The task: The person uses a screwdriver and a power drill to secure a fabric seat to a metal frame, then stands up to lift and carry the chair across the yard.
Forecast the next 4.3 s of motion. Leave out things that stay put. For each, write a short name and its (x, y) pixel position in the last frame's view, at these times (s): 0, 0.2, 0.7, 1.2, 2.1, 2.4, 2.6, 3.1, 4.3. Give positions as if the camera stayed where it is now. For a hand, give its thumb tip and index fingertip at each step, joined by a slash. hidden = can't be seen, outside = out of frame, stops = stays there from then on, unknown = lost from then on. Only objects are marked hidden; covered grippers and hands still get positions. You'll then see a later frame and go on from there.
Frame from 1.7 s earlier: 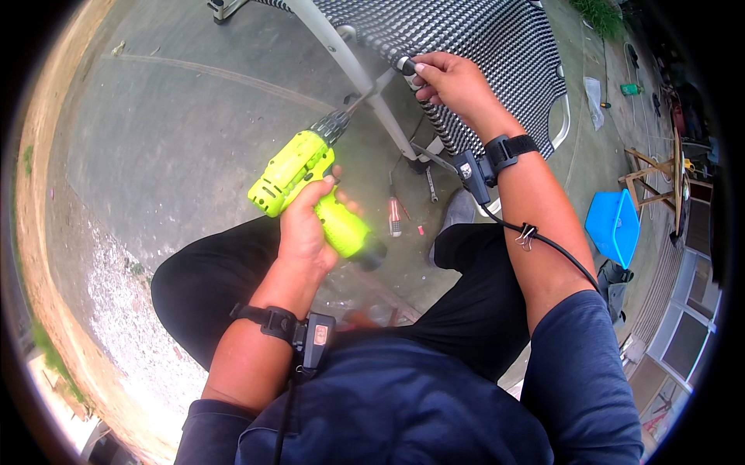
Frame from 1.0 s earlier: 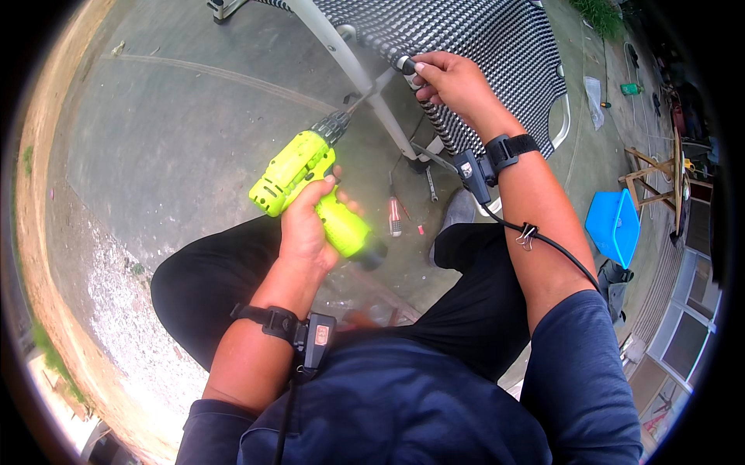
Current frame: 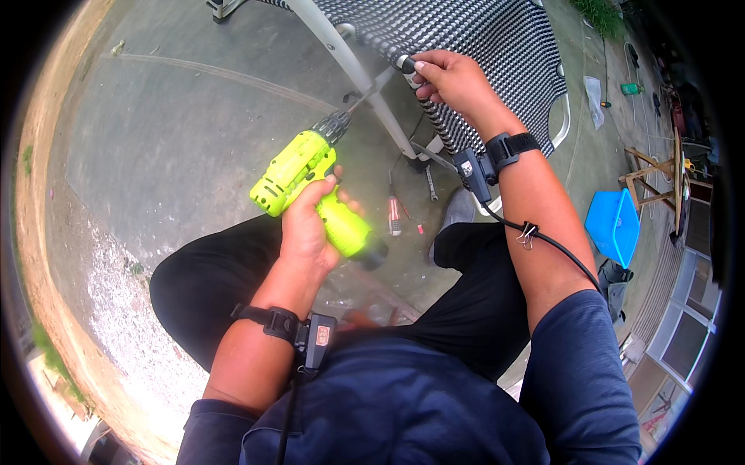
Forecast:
neon yellow cordless drill: (312, 180) (312, 181) (342, 195) (389, 207) stops
folding lounge chair with black-and-white woven fabric: (443, 27) (443, 28) (425, 31) stops
left hand: (331, 179)/(339, 171) (331, 179)/(339, 172) (358, 206)/(356, 208) (376, 226)/(373, 222) (364, 199)/(372, 184) (377, 177)/(382, 152) (389, 195)/(394, 170) (397, 212)/(408, 185) (394, 217)/(408, 189)
right hand: (420, 66)/(409, 60) (418, 67)/(410, 62) (491, 57)/(484, 51) (539, 95)/(534, 83) (570, 114)/(564, 99) (589, 118)/(585, 104) (587, 121)/(581, 106) (572, 111)/(566, 98) (561, 106)/(555, 95)

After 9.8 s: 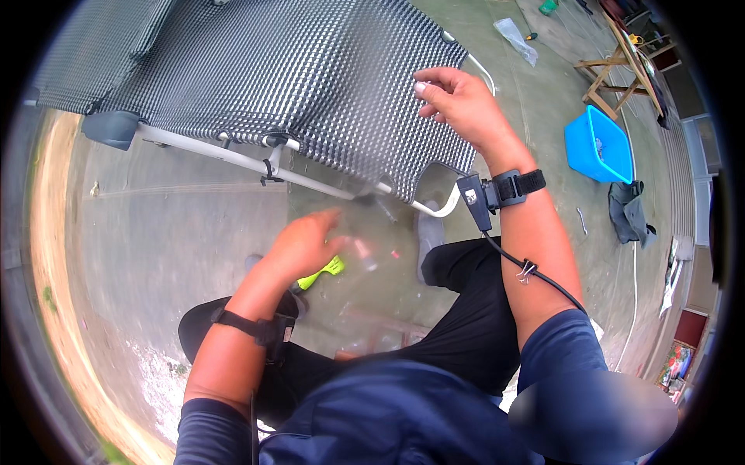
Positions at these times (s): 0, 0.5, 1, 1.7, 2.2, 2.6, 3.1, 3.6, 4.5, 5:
folding lounge chair with black-and-white woven fabric: (277, 72) (277, 72) (277, 72) (271, 65) (269, 66) (269, 74) (275, 86) (284, 103) stops
flat metal brace bar: hidden hidden hidden (379, 198) (379, 198) (379, 198) (386, 197) (394, 210) (369, 194) (342, 171)
left hand: (344, 239)/(335, 212) (351, 172)/(325, 177) (345, 166)/(342, 170) (356, 152)/(354, 155) (358, 149)/(356, 157) (359, 145)/(356, 150) (366, 201)/(354, 190) (358, 207)/(367, 209) (322, 181)/(330, 184) (305, 164)/(309, 155)
right hand: (417, 90)/(415, 82) (424, 94)/(419, 86) (441, 101)/(435, 91) (415, 189)/(419, 168) (403, 204)/(413, 174) (422, 205)/(425, 173) (422, 203)/(423, 171) stops

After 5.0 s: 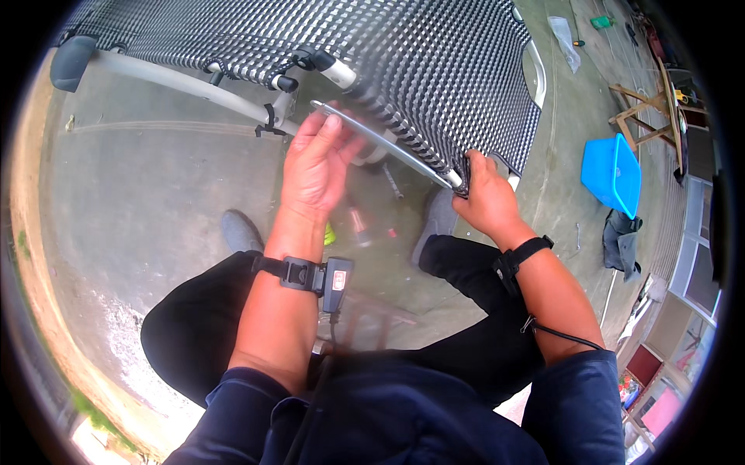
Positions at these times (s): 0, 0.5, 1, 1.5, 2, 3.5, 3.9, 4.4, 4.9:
folding lounge chair with black-and-white woven fabric: (317, 26) (311, 15) (353, 67) stops
flat metal brace bar: (382, 142) (426, 149) (495, 193) (490, 211) (486, 213) (485, 218) (482, 218) (478, 214) (497, 226)
left hand: (330, 119)/(336, 107) (405, 130)/(396, 108) (496, 203)/(498, 163) (463, 201)/(455, 191) (463, 199)/(471, 203) (421, 174)/(443, 186) (425, 175)/(445, 188) (487, 219)/(489, 219) (488, 221)/(475, 213)
right hand: (463, 196)/(472, 158) (455, 191)/(465, 157) (532, 178)/(501, 181) (545, 227)/(521, 220) (545, 241)/(528, 230) (521, 255)/(517, 237) (517, 251)/(513, 233) stops

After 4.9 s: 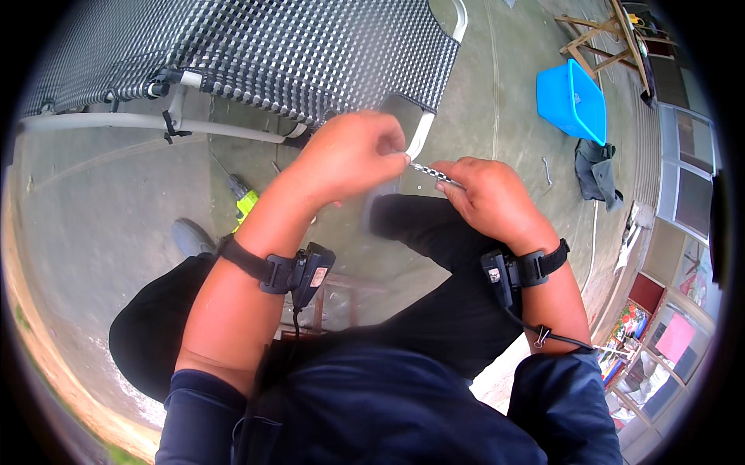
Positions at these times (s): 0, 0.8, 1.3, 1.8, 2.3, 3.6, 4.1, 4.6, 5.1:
flat metal brace bar: (417, 167) (415, 170) (414, 170) (413, 170) (399, 165) (409, 170) (411, 171) (383, 159) (380, 156)
left hand: (402, 164)/(390, 159) (403, 168)/(408, 166) (403, 169)/(408, 168) (400, 169)/(406, 168) (383, 160)/(392, 161) (397, 168)/(399, 167) (399, 170)/(399, 169) (348, 119)/(363, 111) (333, 116)/(348, 111)
right hand: (447, 188)/(434, 167) (445, 191)/(434, 169) (445, 193)/(436, 172) (442, 192)/(431, 171) (436, 187)/(420, 165) (436, 189)/(419, 163) (435, 190)/(421, 166) (432, 184)/(417, 165) (435, 183)/(424, 168)

